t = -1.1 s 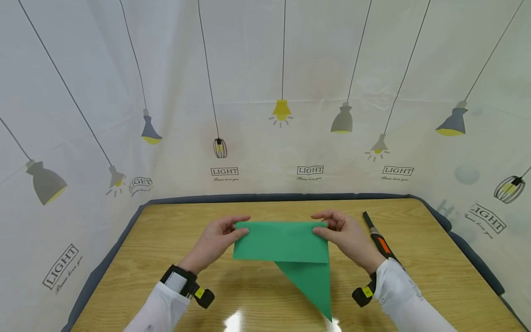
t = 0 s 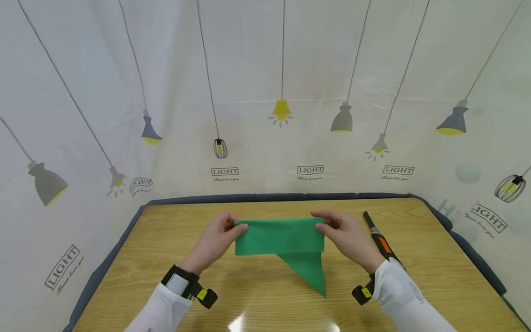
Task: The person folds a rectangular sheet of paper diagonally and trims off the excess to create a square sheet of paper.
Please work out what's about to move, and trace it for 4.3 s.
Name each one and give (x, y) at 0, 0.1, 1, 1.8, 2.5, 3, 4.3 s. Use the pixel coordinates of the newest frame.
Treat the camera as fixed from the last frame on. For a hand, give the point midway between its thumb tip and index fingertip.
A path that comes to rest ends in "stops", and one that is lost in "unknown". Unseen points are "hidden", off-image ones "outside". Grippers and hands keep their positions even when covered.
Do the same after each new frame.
green sheet of paper: (290, 244) (290, 243) (283, 252) (278, 257) (276, 257) (275, 253) (274, 253)
left hand: (247, 225) (247, 224) (266, 232) (279, 235) (276, 237) (273, 232) (278, 227)
right hand: (312, 217) (312, 218) (298, 224) (292, 227) (293, 227) (292, 232) (292, 231)

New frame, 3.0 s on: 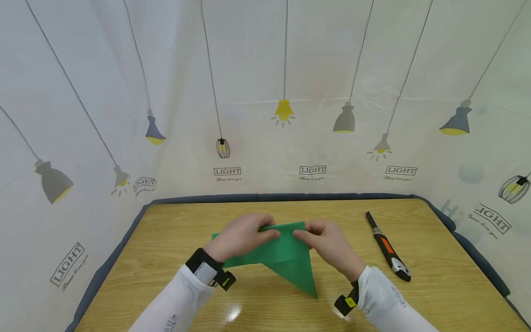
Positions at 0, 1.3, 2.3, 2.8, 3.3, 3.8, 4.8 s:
green sheet of paper: (277, 253) (276, 252) (285, 248) (289, 246) (295, 245) (302, 244) (273, 250)
left hand: (275, 232) (281, 226) (271, 227) (264, 227) (258, 227) (250, 228) (289, 222)
right hand: (294, 232) (294, 231) (301, 228) (306, 226) (313, 225) (320, 221) (287, 227)

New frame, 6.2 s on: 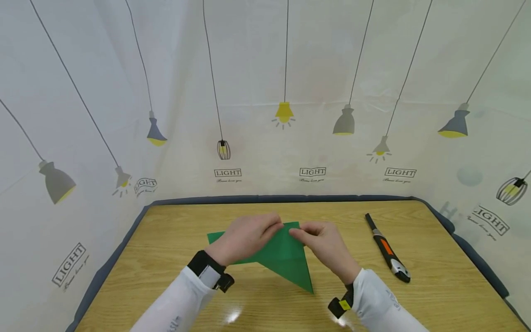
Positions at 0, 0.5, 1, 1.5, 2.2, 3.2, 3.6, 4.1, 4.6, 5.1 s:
green sheet of paper: (275, 253) (280, 253) (279, 252) (285, 250) (293, 246) (298, 246) (295, 247) (293, 263) (291, 271) (291, 274)
left hand: (280, 227) (280, 229) (274, 229) (267, 229) (253, 229) (246, 229) (244, 226) (243, 235) (243, 242) (245, 246)
right hand: (289, 228) (294, 222) (293, 228) (298, 223) (310, 220) (317, 225) (316, 226) (311, 238) (309, 245) (308, 247)

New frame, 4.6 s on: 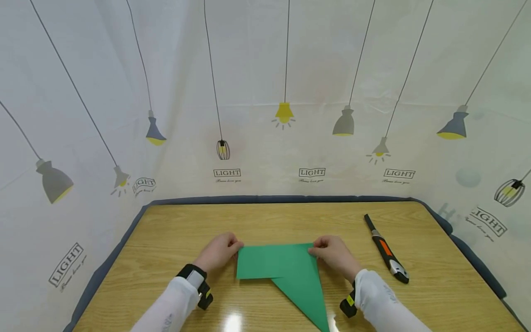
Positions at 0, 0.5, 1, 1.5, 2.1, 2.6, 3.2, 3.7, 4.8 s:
left hand: (243, 243) (244, 246) (243, 247) (250, 246) (288, 274) (288, 276) (283, 270) (283, 268) (276, 273)
right hand: (309, 246) (307, 248) (306, 249) (305, 250) (305, 250) (300, 258) (298, 271) (292, 281) (300, 257)

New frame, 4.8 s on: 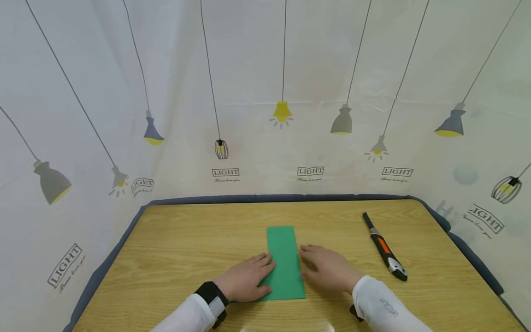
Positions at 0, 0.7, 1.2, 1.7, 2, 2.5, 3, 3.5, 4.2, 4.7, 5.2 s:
green sheet of paper: (282, 267) (282, 263) (282, 263) (281, 262) (278, 261) (276, 260) stops
black and orange utility knife: (382, 245) (382, 245) (382, 244) (372, 238) (349, 240) (324, 266) (322, 272) (328, 282) (329, 288) (322, 287) (323, 284)
left hand: (275, 271) (275, 269) (275, 268) (275, 267) (273, 267) (276, 267) (277, 265) (275, 262) stops
right hand: (299, 256) (373, 241) (375, 244) (367, 242) (345, 242) (318, 265) (317, 270) (321, 279) stops

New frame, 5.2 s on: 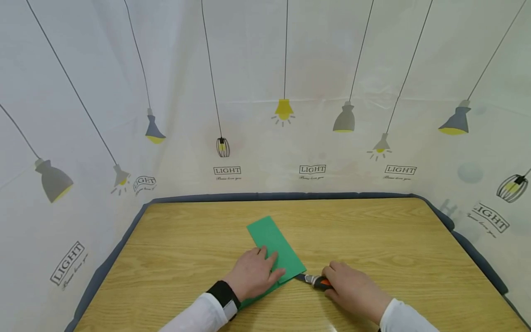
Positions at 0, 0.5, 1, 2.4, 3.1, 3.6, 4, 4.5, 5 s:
black and orange utility knife: (325, 283) (328, 283) (328, 282) (325, 279) (325, 278) (330, 276) (329, 277) (319, 275) (320, 273)

